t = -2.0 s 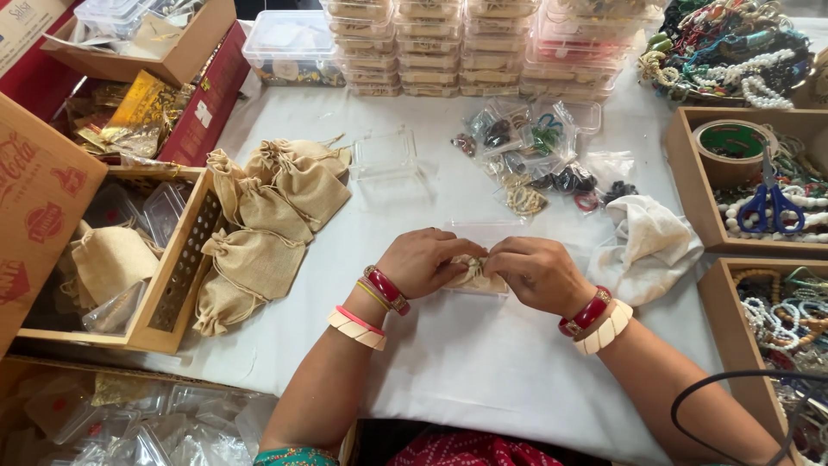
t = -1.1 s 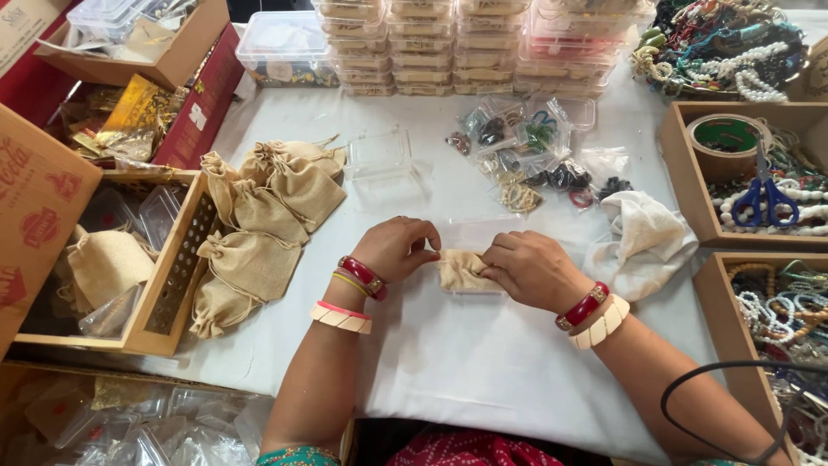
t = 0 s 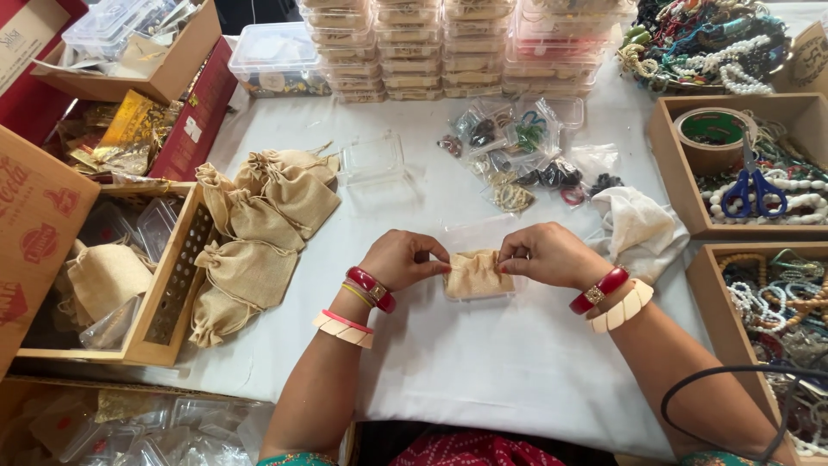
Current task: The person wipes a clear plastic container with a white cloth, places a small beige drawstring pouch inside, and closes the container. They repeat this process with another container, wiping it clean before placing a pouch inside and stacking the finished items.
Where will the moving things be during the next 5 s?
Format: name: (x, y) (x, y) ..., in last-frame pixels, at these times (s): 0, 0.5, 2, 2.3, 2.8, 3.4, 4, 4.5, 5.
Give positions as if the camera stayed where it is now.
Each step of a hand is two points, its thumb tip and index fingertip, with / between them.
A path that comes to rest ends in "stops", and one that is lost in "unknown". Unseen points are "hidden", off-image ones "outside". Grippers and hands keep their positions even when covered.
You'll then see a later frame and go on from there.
beige drawstring pouch: (477, 274) (479, 271) (489, 277) (488, 269) (488, 271) (495, 268) stops
left hand: (447, 270)/(443, 264) (445, 267)/(441, 265) (462, 282)/(467, 263) (451, 266)/(450, 268) (419, 260)/(418, 266) (476, 262)/(469, 256) (462, 269)/(464, 261) (467, 270)/(455, 256) (452, 268)/(464, 231)
right hand: (506, 269)/(503, 262) (511, 264)/(507, 259) (515, 264)/(506, 257) (522, 258)/(514, 251) (534, 267)/(529, 263) (526, 256)/(523, 246) (527, 265)/(525, 260) (525, 263)/(537, 252) (550, 240)/(537, 226)

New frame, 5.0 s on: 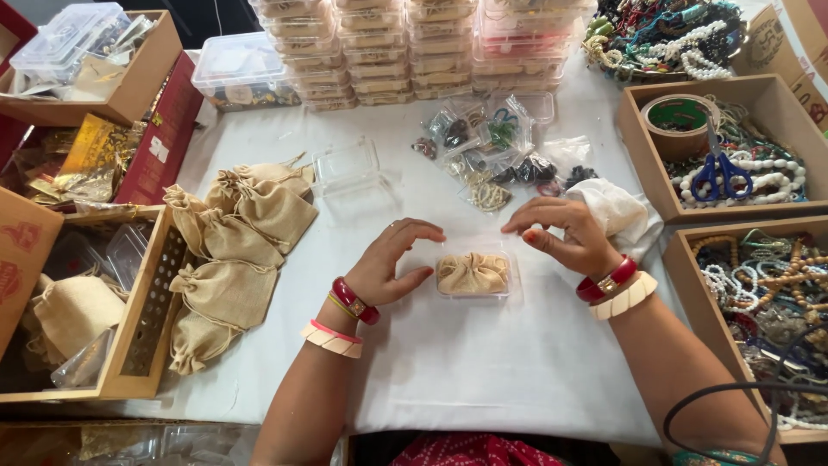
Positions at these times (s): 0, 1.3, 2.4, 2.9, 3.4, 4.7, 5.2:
clear plastic container: (474, 276) (469, 270) (413, 161) outside outside outside outside
beige drawstring pouch: (472, 274) (471, 273) (428, 159) outside outside hidden hidden
left hand: (429, 273)/(438, 235) (453, 305)/(451, 244) (418, 232)/(413, 221) (418, 241)/(415, 231) (416, 240)/(413, 230) (338, 221)/(332, 219) (164, 459)/(132, 457)
right hand: (524, 238)/(510, 225) (498, 304)/(488, 246) (445, 186)/(436, 119) outside outside (447, 238)/(436, 231) (445, 233)/(440, 238)

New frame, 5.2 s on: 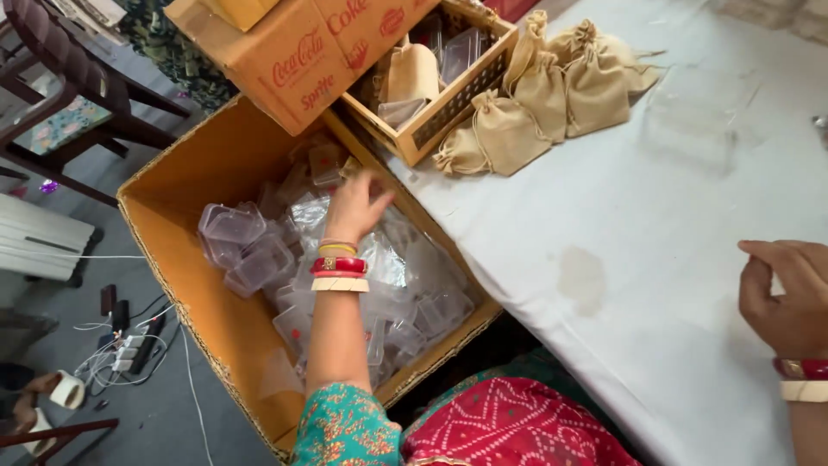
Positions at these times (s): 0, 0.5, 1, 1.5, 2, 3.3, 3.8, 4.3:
clear plastic container: hidden hidden (392, 201) (700, 256) (691, 269) (725, 301) (746, 222) (762, 244)
left hand: (395, 199)/(382, 180) (431, 268)/(421, 228) (406, 187)/(392, 166) (746, 237)/(748, 223) (732, 244)/(724, 259) (743, 257)/(824, 272) (713, 143)/(820, 182) (740, 176)/(818, 191)
right hand: (764, 254)/(753, 253) (776, 252)/(765, 254) (778, 262)/(762, 259) (723, 288)/(786, 270) (711, 296)/(742, 255) outside outside outside

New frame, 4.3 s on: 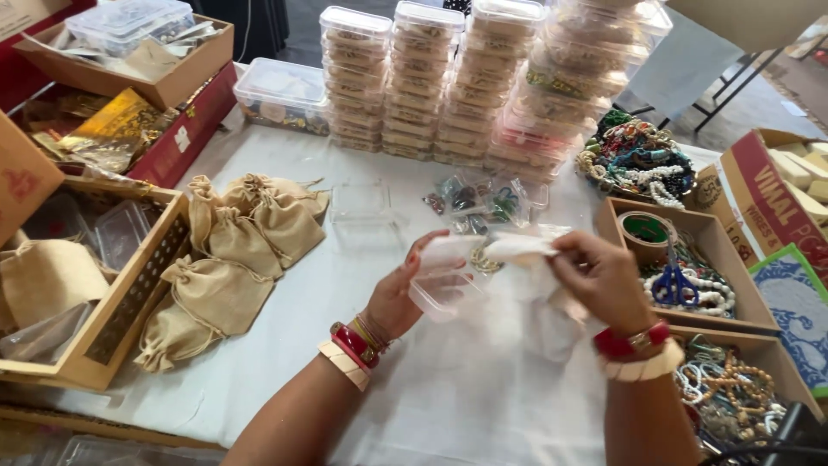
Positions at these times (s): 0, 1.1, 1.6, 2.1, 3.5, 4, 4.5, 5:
clear plastic container: (446, 282) (465, 335) (457, 331) (445, 311) (446, 293) (458, 290) (444, 296) (440, 275)
white cloth: (543, 291) (497, 283) (513, 291) (506, 312) (517, 295) (524, 296) (514, 304) (502, 309)
left hand: (407, 250)/(447, 233) (433, 279)/(475, 256) (438, 270)/(481, 261) (420, 260)/(460, 247) (428, 269)/(455, 255) (451, 305)/(459, 254) (438, 288)/(442, 244) (425, 263)/(428, 247)
right hand: (550, 261)/(550, 249) (482, 276)/(482, 271) (452, 311)/(447, 307) (501, 281)/(496, 274) (443, 311)/(434, 305) (451, 316)/(446, 301) (428, 350)/(428, 333) (481, 282)/(470, 273)

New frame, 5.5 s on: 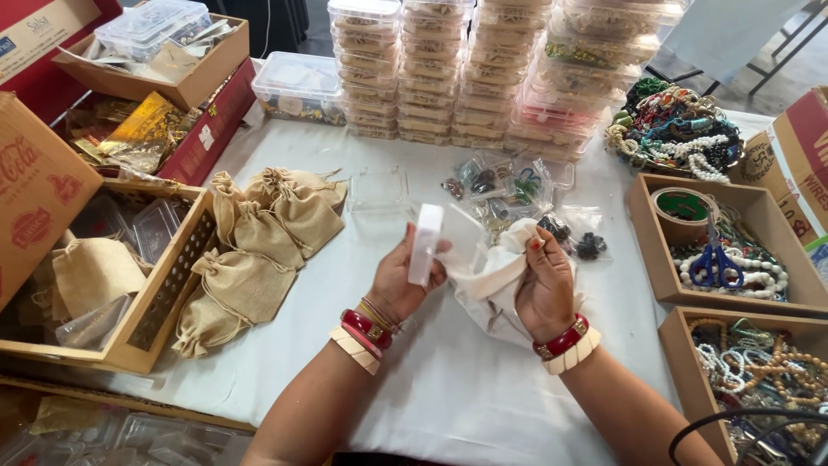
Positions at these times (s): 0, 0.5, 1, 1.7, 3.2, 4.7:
clear plastic container: (437, 245) (439, 291) (441, 283) (413, 264) (500, 266) (459, 280)
white cloth: (502, 285) (529, 282) (557, 282) (526, 285) (525, 297) (499, 304)
left hand: (405, 228)/(434, 230) (419, 235)/(482, 254) (419, 260)/(460, 227) (385, 229)/(412, 222) (475, 278)/(483, 245) (442, 248)/(472, 244)
right hand: (530, 244)/(524, 230) (451, 321)/(446, 297) (459, 310)/(463, 241) (462, 307)/(448, 299) (549, 240)/(525, 234) (480, 265)/(472, 248)

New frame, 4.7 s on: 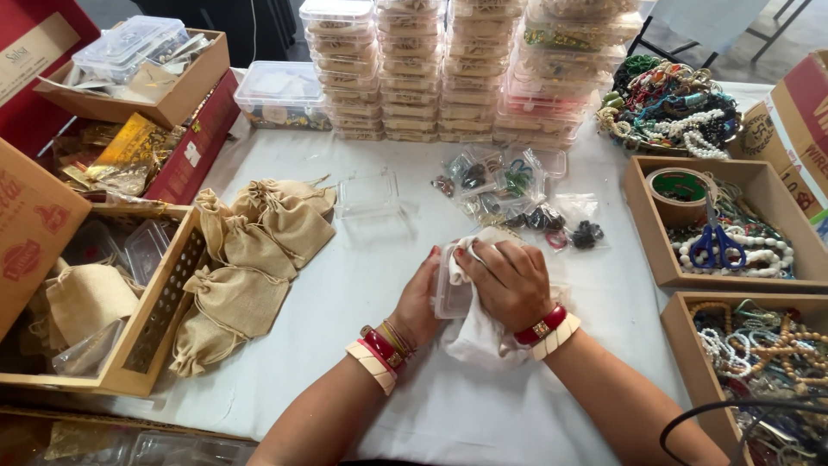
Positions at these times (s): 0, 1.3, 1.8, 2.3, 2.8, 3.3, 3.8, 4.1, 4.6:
clear plastic container: (454, 282) (395, 245) (415, 232) (456, 251) (467, 258) (485, 286) (476, 272) (464, 276) (464, 276)
white cloth: (481, 311) (468, 318) (563, 304) (614, 285) stops
left hand: (434, 251)/(466, 244) (352, 235)/(384, 204) (390, 233)/(382, 200) (444, 258)/(426, 229) (450, 259)/(433, 242) (464, 315)/(467, 268) (457, 305)/(462, 259) (466, 309)/(451, 259) (303, 219)/(279, 221)
right hand: (470, 268)/(459, 251) (479, 292)/(456, 279) (569, 287)/(561, 275) (486, 284)/(490, 249) (485, 276)/(493, 257) (516, 237)/(518, 234) (486, 267)/(490, 247) (468, 298)/(470, 245) (468, 292)/(459, 259)

